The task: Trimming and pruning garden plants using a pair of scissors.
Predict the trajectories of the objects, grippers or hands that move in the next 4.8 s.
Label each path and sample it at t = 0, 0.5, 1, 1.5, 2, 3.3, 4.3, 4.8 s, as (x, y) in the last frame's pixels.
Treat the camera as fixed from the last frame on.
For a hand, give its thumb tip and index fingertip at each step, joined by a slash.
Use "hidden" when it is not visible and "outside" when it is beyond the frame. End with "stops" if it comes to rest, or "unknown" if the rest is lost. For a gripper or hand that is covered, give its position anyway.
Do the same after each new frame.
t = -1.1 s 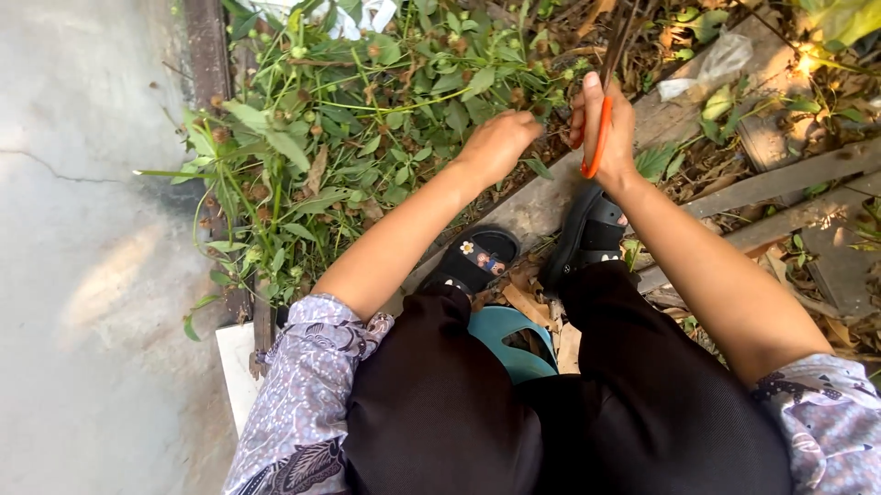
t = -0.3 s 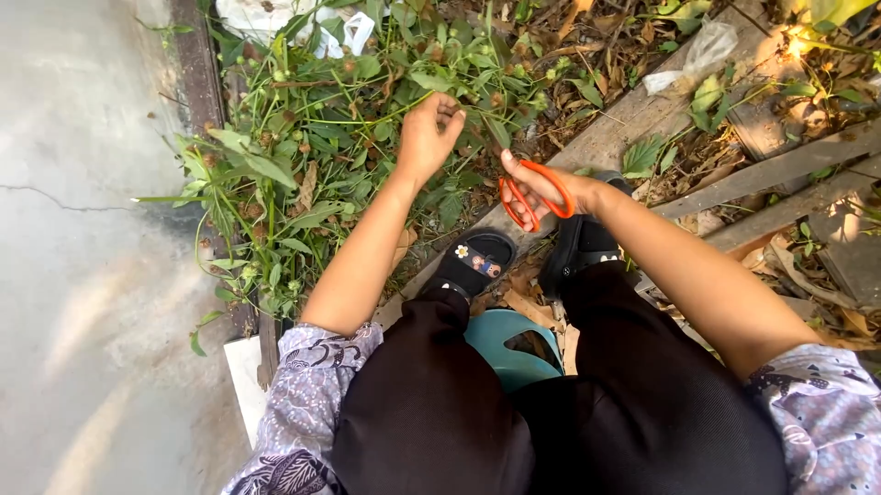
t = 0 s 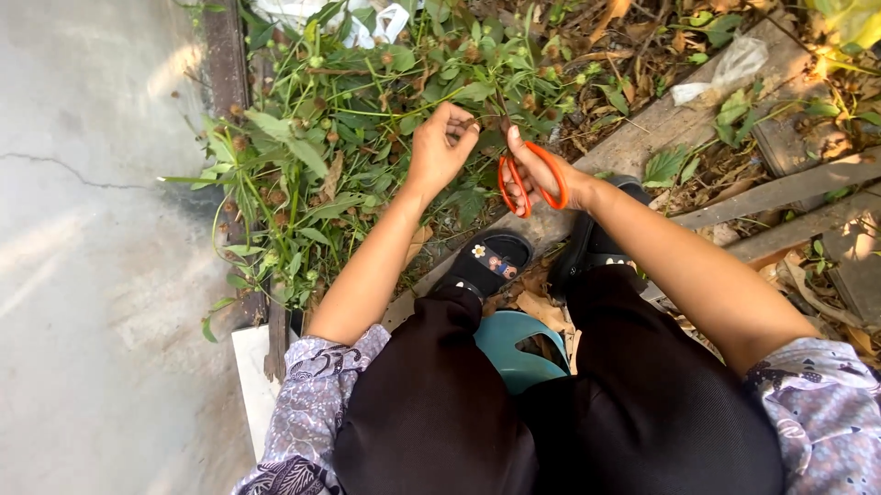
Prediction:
orange-handled scissors: (518, 151) (508, 152) (509, 158) (531, 172) (522, 189) (489, 201) (594, 123) (543, 150)
leafy plant stem with buds: hidden hidden hidden hidden hidden hidden (546, 80) (522, 62)
left hand: (477, 127)/(468, 122) (459, 135)/(461, 122) (484, 154)/(482, 128) (504, 163)/(492, 142) (464, 143)/(461, 140) (419, 149)/(419, 128) (523, 127)/(524, 123) (500, 92)/(496, 77)
right hand: (515, 127)/(509, 184) (499, 129)/(510, 178) (504, 135)/(513, 186) (521, 156)/(542, 200) (507, 182)/(538, 218) (468, 202)/(494, 222) (584, 105)/(572, 148) (544, 132)/(541, 189)

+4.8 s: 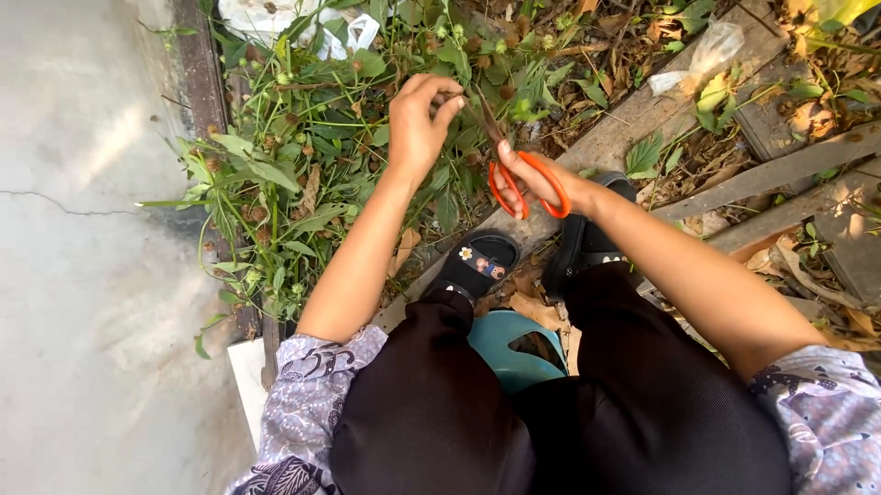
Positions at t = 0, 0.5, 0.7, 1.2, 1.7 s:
orange-handled scissors: (508, 155) (483, 152) (476, 143) (478, 138) (481, 120)
leafy plant stem with buds: (479, 71) (453, 72) (444, 66) (448, 78) (448, 78)
left hand: (461, 101)/(456, 87) (448, 109)/(440, 97) (445, 119)/(438, 109) (424, 104)/(420, 89) (316, 63)/(310, 43)
right hand: (506, 139)/(511, 193) (474, 139)/(484, 185) (463, 127)/(478, 174) (461, 128)/(489, 170) (465, 110)/(482, 152)

